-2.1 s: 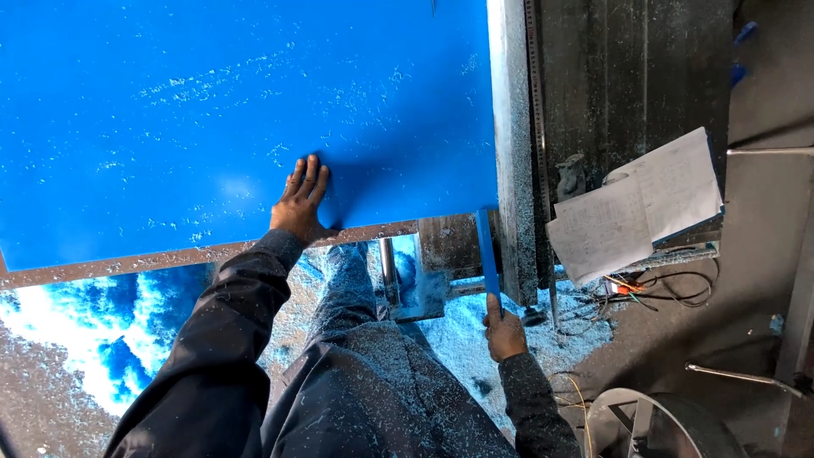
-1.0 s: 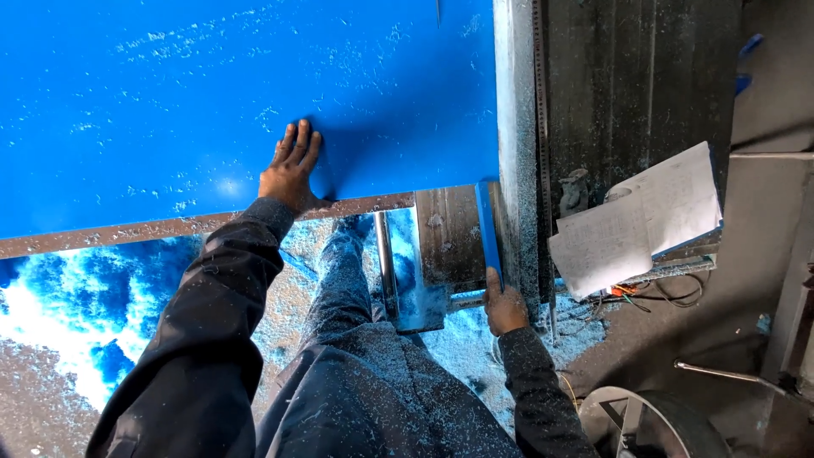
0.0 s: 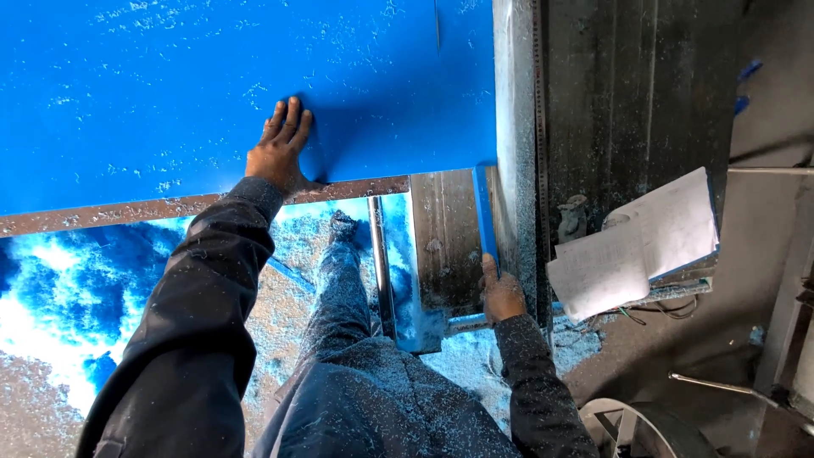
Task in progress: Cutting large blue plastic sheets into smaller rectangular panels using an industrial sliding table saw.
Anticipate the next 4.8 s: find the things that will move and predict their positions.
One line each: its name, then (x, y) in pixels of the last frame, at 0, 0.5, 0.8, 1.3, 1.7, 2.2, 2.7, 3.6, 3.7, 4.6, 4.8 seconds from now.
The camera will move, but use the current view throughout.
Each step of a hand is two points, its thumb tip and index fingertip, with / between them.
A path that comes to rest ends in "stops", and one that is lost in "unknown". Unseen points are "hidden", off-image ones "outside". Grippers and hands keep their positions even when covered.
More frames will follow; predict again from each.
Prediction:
large blue plastic sheet: (232, 76) (234, 50) (232, 25) (236, 9) outside outside outside (218, 24) (219, 35) (228, 178) (232, 211)
blue push stick: (485, 218) (483, 200) (486, 183) (487, 154) (488, 138) (484, 89) (523, 25) (466, 242) (464, 247) (460, 308) (456, 314)
brown sliding saw table: (165, 209) (160, 187) (160, 170) (154, 141) (148, 121) (144, 97) (130, 103) (143, 172) (145, 183) (156, 336) (159, 367)
left hand: (322, 193)/(308, 111) (319, 175)/(303, 89) (317, 157)/(301, 71) (314, 132)/(297, 38) (310, 112)/(293, 16) (302, 89)/outside (304, 108)/(298, 8) (329, 160)/(315, 79) (331, 170)/(318, 91) (351, 288)/(339, 229) (355, 312)/(343, 256)
right hand: (486, 259)/(485, 290) (486, 238)/(484, 270) (486, 223)/(485, 255) (489, 195)/(488, 230) (490, 180)/(488, 217) (486, 128)/(485, 168) (529, 75)/(516, 127) (479, 285)/(471, 302) (474, 292)/(468, 309) (457, 353)/(460, 361) (452, 357)/(459, 365)

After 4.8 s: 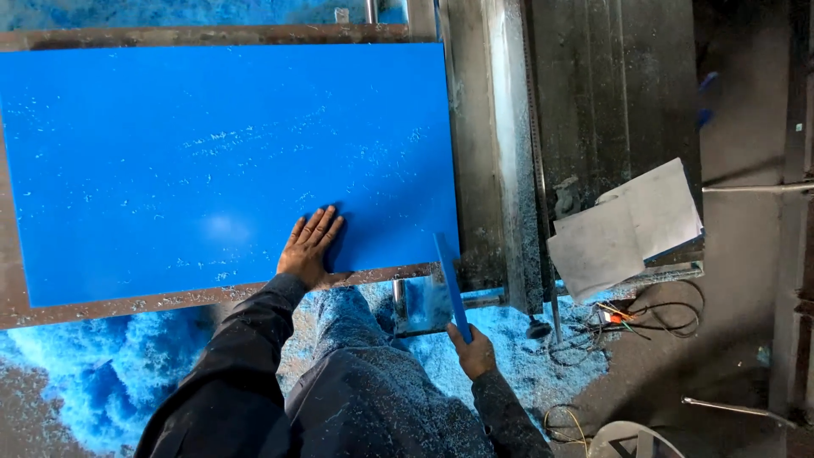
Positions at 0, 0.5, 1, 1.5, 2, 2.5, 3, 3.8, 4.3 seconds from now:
large blue plastic sheet: (235, 165) (237, 218) (239, 244) (242, 221) (264, 202) (273, 197) (286, 196) (312, 183) (316, 186)
blue push stick: (453, 286) (423, 285) (434, 303) (434, 302) (422, 292) (425, 285) (442, 276) (509, 335) (510, 325)
brown sliding saw table: (153, 302) outside stops
left hand: (351, 277)/(341, 218) (261, 275)/(253, 264) (52, 276)/outside (47, 249)/(12, 246) (69, 226)/(36, 228) (82, 220)/(46, 222) (113, 233)/(57, 227) (349, 292)/(326, 243) (361, 310)/(357, 248)
right hand: (449, 328)/(456, 341) (436, 324)/(456, 313) (450, 348)/(464, 332) (457, 345)/(473, 330) (449, 335)/(462, 317) (443, 327)/(462, 313) (450, 318)/(470, 306) (514, 381)/(505, 401) (519, 367)/(512, 389)

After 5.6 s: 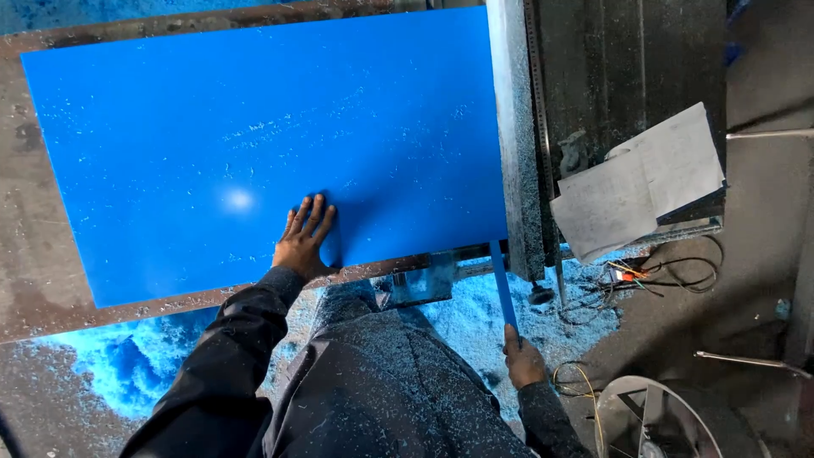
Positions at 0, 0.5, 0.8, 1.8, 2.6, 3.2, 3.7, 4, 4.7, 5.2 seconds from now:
large blue plastic sheet: (277, 155) (276, 149) (276, 138) (278, 89) (264, 52) (259, 33) (257, 17) (255, 12) outside outside
blue push stick: (504, 288) (503, 282) (501, 275) (498, 227) (496, 198) (492, 173) (489, 153) (489, 148) (490, 102) (490, 1)
brown sliding saw table: (32, 204) (36, 196) (46, 190) (66, 195) (50, 159) (108, 158) (124, 130) (125, 119) (122, 70) (106, 27)
left hand: (338, 276)/(333, 208) (335, 270)/(332, 202) (334, 261)/(330, 194) (329, 216)/(323, 140) (321, 185)/(318, 105) (314, 160)/(309, 76) (308, 140)/(301, 52) (305, 131)/(297, 42) (299, 92)/outside (296, 65)/outside
right hand: (509, 328)/(508, 356) (508, 323)/(506, 351) (507, 313)/(506, 342) (502, 263)/(500, 296) (499, 234)/(499, 267) (495, 209)/(496, 244) (493, 192)/(495, 226) (492, 187)/(495, 219) (494, 142)/(494, 182) (499, 45)/(497, 92)

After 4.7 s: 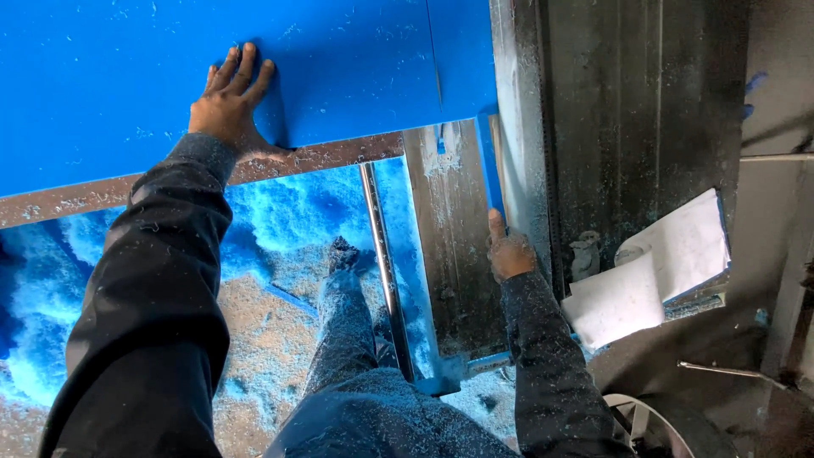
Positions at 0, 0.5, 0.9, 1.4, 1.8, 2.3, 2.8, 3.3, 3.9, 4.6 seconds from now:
large blue plastic sheet: (229, 59) (203, 31) (200, 28) (195, 45) (198, 92) (228, 174) (235, 243) (231, 299) (258, 319) (296, 301)
blue push stick: (490, 168) (494, 81) (525, 128) (509, 212) (462, 290) (457, 305) (470, 350) (471, 384) (495, 415) (512, 412)
cut blue plastic strip: (462, 53) outside outside hidden hidden hidden hidden hidden hidden hidden
brown sliding saw table: (83, 198) (58, 158) (40, 166) (37, 203) (46, 294) outside outside (17, 449) stops
left hand: (285, 164)/(271, 64) (281, 138)/(266, 35) (281, 148)/(264, 49) (287, 165)/(264, 77) (302, 222)/(280, 144) (330, 292)/(309, 232) (336, 348)/(319, 294) (283, 366)/(266, 341) (92, 334)/(46, 336) (133, 314)/(82, 309)
right hand: (495, 215)/(493, 248) (504, 132)/(500, 172) (531, 177)/(517, 212) (514, 264)/(500, 288) (469, 339)/(467, 359) (463, 348)/(462, 365) (479, 393)/(473, 410) (477, 423)/(479, 436) outside (513, 452)/outside

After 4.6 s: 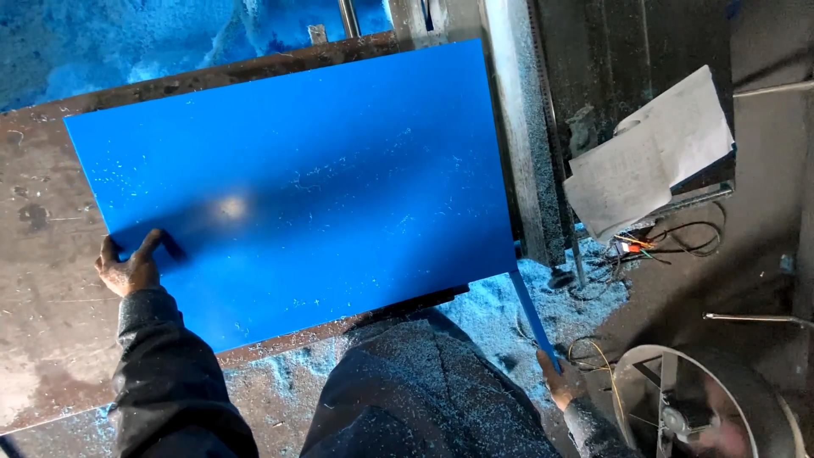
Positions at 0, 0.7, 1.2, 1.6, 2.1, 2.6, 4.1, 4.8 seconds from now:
large blue plastic sheet: (305, 197) (326, 165) (327, 166) (320, 164) (316, 156) (313, 145) (300, 150) (286, 137)
blue push stick: (534, 318) (519, 307) (522, 306) (524, 283) (511, 267) (513, 263) (507, 258) (503, 253)
brown sliding saw table: (51, 261) (51, 261) (51, 261) (51, 261) (51, 261) (51, 261) outside (30, 194)
left hand: (156, 232)/(110, 232) (160, 216)/(131, 210) (165, 220)/(136, 212) (334, 259)/(301, 214) (354, 279)/(337, 212) (356, 269)/(339, 203) (343, 262)/(328, 197) (339, 261)/(320, 191)
right hand: (540, 354)/(546, 372) (524, 345)/(525, 365) (529, 342)/(532, 365) (531, 323)/(528, 345) (523, 307)/(521, 331) (525, 300)/(523, 328) (514, 313)/(519, 293) (514, 290)/(518, 319)

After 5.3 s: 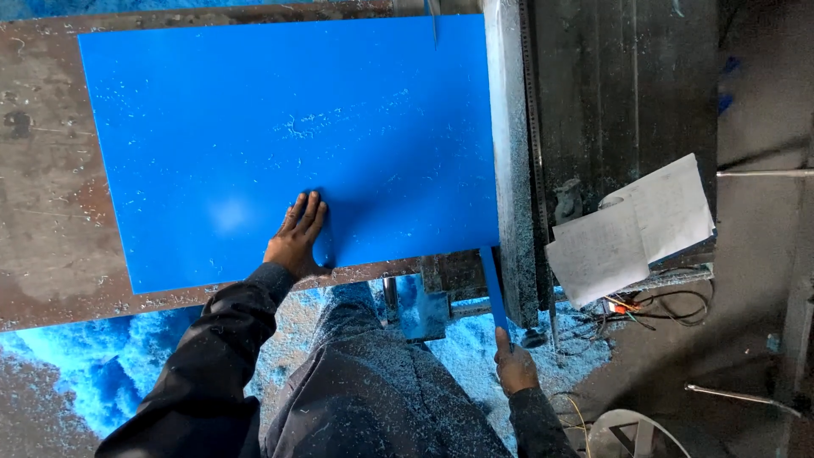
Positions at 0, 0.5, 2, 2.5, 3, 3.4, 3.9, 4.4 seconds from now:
large blue plastic sheet: (295, 153) (295, 140) (283, 93) (282, 76) (279, 61) (274, 52) (271, 37) (271, 20)
blue push stick: (495, 293) (496, 283) (492, 238) (491, 224) (489, 202) (487, 187) (489, 166) (490, 142)
brown sliding saw table: (53, 172) (67, 168) (68, 155) (67, 137) (70, 140) (67, 140) (66, 134) (69, 123)
left hand: (330, 274)/(323, 204) (329, 266)/(321, 193) (318, 223)/(309, 143) (315, 206)/(308, 123) (311, 185)/(302, 97) (307, 170)/(297, 79) (306, 147)/(296, 52) (305, 122)/(293, 27)
right hand: (501, 332)/(501, 366) (501, 321)/(503, 356) (495, 276)/(499, 313) (495, 261)/(498, 297) (493, 238)/(496, 272) (492, 225)/(498, 260) (496, 207)/(507, 234) (494, 178)/(501, 216)

